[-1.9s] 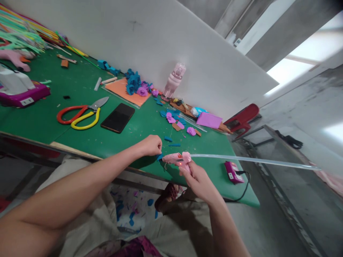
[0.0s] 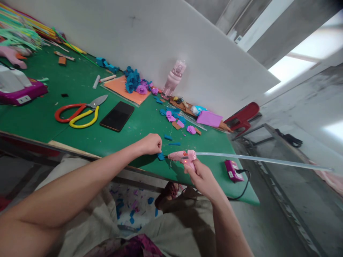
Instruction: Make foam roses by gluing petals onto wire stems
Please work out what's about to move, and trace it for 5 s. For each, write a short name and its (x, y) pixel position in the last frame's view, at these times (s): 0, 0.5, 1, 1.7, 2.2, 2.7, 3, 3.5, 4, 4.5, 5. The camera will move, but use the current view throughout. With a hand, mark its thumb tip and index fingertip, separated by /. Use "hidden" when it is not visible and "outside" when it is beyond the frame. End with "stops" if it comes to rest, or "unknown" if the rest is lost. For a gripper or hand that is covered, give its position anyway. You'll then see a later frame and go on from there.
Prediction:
pink hot glue gun: (184, 157) (195, 157) (197, 148) (199, 151) stops
wire stem with blue foam bud: (165, 138) (166, 138) (168, 130) (170, 124) (172, 128) (174, 131) (175, 131) (175, 136) stops
blue foam petal: (161, 156) (161, 154) (169, 144) (181, 132) (180, 131) (182, 130) stops
left hand: (159, 152)/(159, 153) (160, 149)/(160, 151) (170, 142)/(166, 144) (169, 129)/(166, 132) (171, 133)/(167, 135) (173, 137)/(170, 139) (175, 139)/(172, 139) (176, 141)/(173, 141) (177, 143)/(175, 143) stops
right hand: (187, 166)/(183, 167) (197, 163)/(190, 164) (199, 146)/(202, 152) (186, 133)/(184, 135) (185, 129)/(183, 132) (187, 130)/(185, 133) (187, 130)/(184, 133) (185, 131)/(183, 135) (186, 131)/(184, 134) stops

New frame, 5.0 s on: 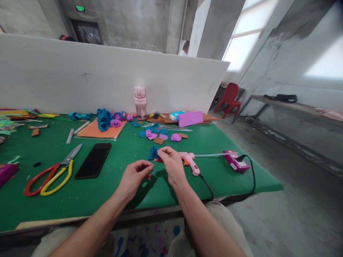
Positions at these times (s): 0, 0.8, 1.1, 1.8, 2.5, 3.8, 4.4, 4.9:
wire stem with blue foam bud: (151, 160) (149, 160) (148, 160) (146, 167) (147, 170) (146, 167) stops
blue foam petal: (154, 152) (151, 151) (151, 151) (147, 155) (146, 157) (143, 156) stops
left hand: (155, 167)/(154, 167) (152, 165)/(152, 165) (152, 165)/(152, 166) (145, 161)/(146, 162) stops
right hand: (158, 151)/(159, 153) (150, 158)/(151, 153) (148, 158)/(150, 153) (144, 163)/(147, 157) (145, 167)/(147, 159) (145, 163)/(147, 162) stops

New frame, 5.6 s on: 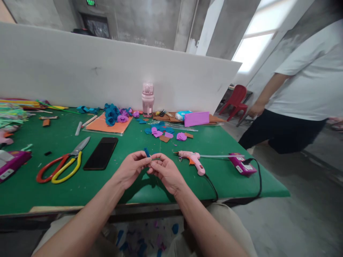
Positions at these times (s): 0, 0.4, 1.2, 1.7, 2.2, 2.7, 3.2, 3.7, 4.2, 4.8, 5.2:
wire stem with blue foam bud: (151, 162) (153, 162) (146, 156) (148, 156) (147, 158) (148, 159) (150, 158) (152, 160) (151, 160) (154, 157) (153, 158)
blue foam petal: (147, 153) (150, 150) (146, 150) (152, 153) (152, 155) (153, 156) (156, 155) (157, 156) stops
right hand: (151, 163)/(152, 159) (153, 162)/(155, 158) (159, 154)/(161, 155) (162, 153)/(162, 154) (160, 158)/(157, 158) (159, 158)/(158, 161) (162, 156)/(163, 160) (163, 157)/(164, 159) (161, 159)/(162, 161) (166, 157)/(166, 158) (164, 157)/(166, 158)

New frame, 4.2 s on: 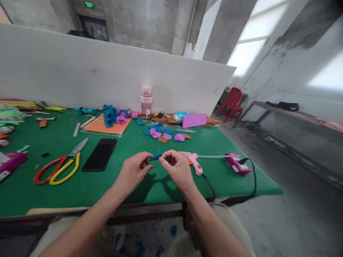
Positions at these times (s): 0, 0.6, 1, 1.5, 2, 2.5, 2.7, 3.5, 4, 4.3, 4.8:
wire stem with blue foam bud: (150, 160) (153, 157) (153, 158) (152, 159) (153, 161) (151, 158) (152, 158) (155, 159) (158, 155) (162, 157) (166, 182)
blue foam petal: (156, 157) (158, 156) (157, 157) (156, 157) (157, 159) (156, 156) (157, 154) (156, 151) (158, 146) (163, 148) (168, 171)
left hand: (154, 164)/(154, 159) (152, 164)/(154, 158) (153, 163)/(153, 158) (152, 162)/(154, 162) (152, 164)/(155, 165) (151, 161)/(153, 164) (155, 160)/(154, 162) (156, 163)/(157, 163) (160, 163)/(159, 167) (165, 167)/(162, 171) (159, 196)/(158, 187)
right hand: (160, 159)/(161, 161) (165, 157)/(165, 158) (163, 157)/(165, 159) (162, 158)/(163, 160) (162, 157)/(164, 159) (165, 153)/(164, 154) (154, 160)/(153, 153) (156, 159)/(155, 157) (156, 156)/(154, 158) (160, 158)/(157, 158) (166, 184)/(160, 183)

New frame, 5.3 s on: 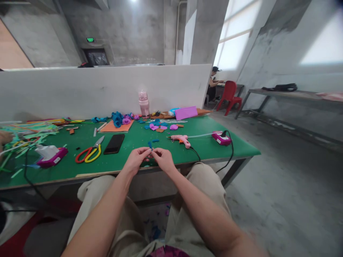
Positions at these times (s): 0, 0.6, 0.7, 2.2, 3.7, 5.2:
left hand: (153, 150)/(155, 150) (151, 151)/(152, 151) (151, 152)/(151, 154) (155, 154)/(156, 154) (148, 151)/(150, 152) (145, 147)/(150, 152)
right hand: (151, 151)/(149, 155) (149, 154)/(147, 158) (148, 155)/(147, 160) (162, 140)/(152, 149) (147, 156)/(145, 159) (146, 157)/(146, 161)

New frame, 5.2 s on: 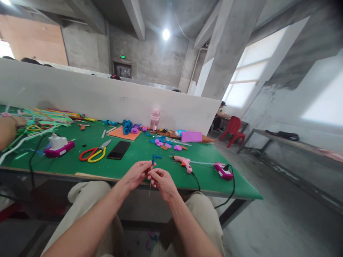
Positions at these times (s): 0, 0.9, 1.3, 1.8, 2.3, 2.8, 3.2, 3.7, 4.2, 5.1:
wire stem with blue foam bud: (152, 170) (152, 167) (153, 166) (152, 165) (148, 142) (157, 149) (158, 151) (158, 151) (151, 144) (154, 147)
blue foam petal: (153, 159) (153, 159) (156, 158) (153, 159) (151, 138) (160, 148) (161, 150) (161, 150) (154, 141) (156, 143)
curled blue foam petal: (158, 157) (158, 157) (158, 157) (158, 157) (158, 157) (160, 155) (160, 156) (162, 159) (159, 148) (160, 158)
left hand: (152, 161)/(154, 167) (155, 167)/(152, 170) (149, 159)/(152, 160) (155, 166)/(156, 171) (154, 149)/(153, 149) (157, 154)/(158, 156) (161, 153)/(160, 156) (158, 155)/(158, 157) (158, 149)/(156, 152) (161, 155)/(159, 157)
right hand: (151, 172)/(149, 175) (148, 172)/(149, 175) (151, 170)/(149, 172) (149, 172)/(147, 174) (177, 147)/(176, 152) (178, 153)/(176, 159) (166, 153)/(162, 152) (178, 149)/(176, 153) (167, 151)/(167, 154) (172, 154)/(172, 157)

